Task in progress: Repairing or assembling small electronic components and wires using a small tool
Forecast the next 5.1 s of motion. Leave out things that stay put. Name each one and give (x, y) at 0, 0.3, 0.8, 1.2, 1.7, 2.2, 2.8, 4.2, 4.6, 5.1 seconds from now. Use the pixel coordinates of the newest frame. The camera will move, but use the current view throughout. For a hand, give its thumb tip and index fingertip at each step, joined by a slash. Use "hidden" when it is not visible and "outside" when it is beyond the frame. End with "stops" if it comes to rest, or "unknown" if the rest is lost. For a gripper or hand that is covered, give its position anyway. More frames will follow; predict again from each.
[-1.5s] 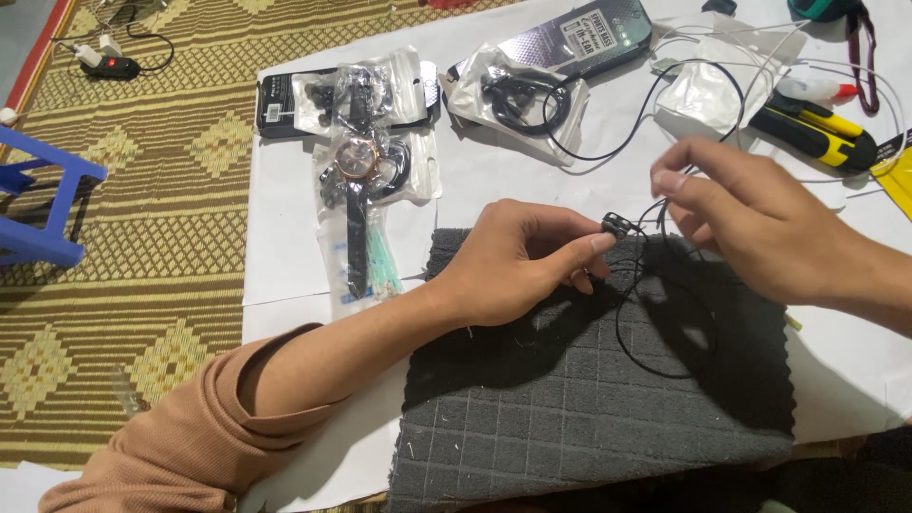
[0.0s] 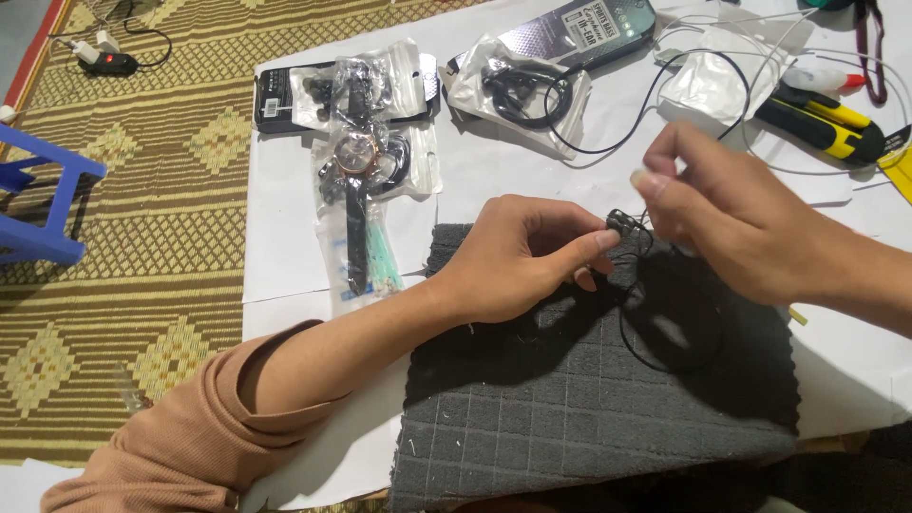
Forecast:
black wired earphones: (640, 242) (640, 245) (644, 246) (645, 247) (642, 243) (633, 245) (632, 253) stops
pink craft knife: hidden hidden (815, 219) (802, 206) (734, 213) (676, 229) (656, 227) (674, 232) (664, 227) (662, 223)
left hand: (615, 241)/(614, 256) (618, 242)/(616, 259) (619, 241)/(616, 257) (619, 243)/(617, 259) (618, 241)/(616, 258) (613, 240)/(617, 257) (612, 239)/(618, 253) (611, 241)/(610, 222) (601, 239)/(609, 215) (604, 244)/(612, 223)
right hand: (647, 177)/(665, 190) (655, 169)/(634, 138) (777, 179)/(824, 200) (788, 218)/(814, 212) (709, 234)/(739, 242) (668, 250)/(664, 253) (649, 247)/(625, 240) (648, 255)/(673, 241) (645, 251)/(662, 235) (641, 243)/(654, 236)

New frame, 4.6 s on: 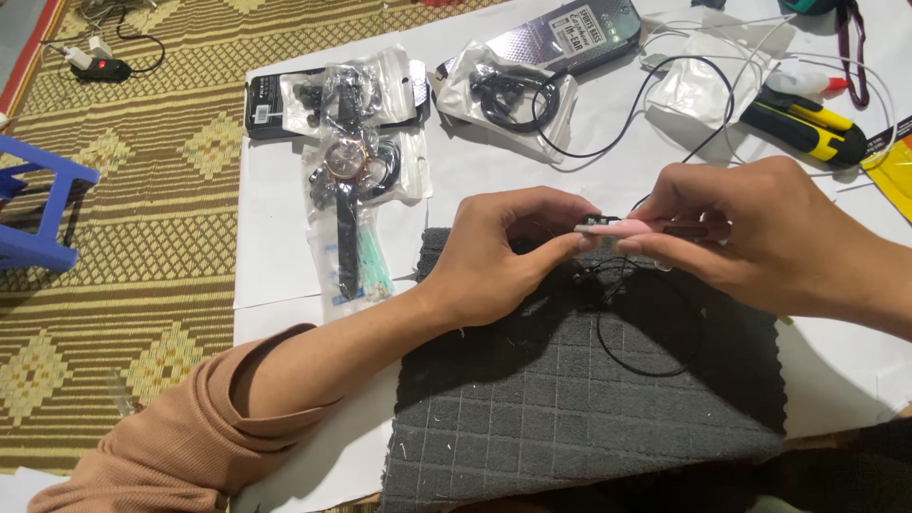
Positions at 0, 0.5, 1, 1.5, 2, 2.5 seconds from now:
pink craft knife: (650, 228) (647, 224) (650, 223) (676, 219) (667, 217) (664, 218)
right hand: (631, 251)/(649, 235) (627, 244)/(640, 236) (630, 241)/(645, 237) (655, 237)/(669, 232) (635, 231)/(665, 232) (633, 235)/(661, 233)

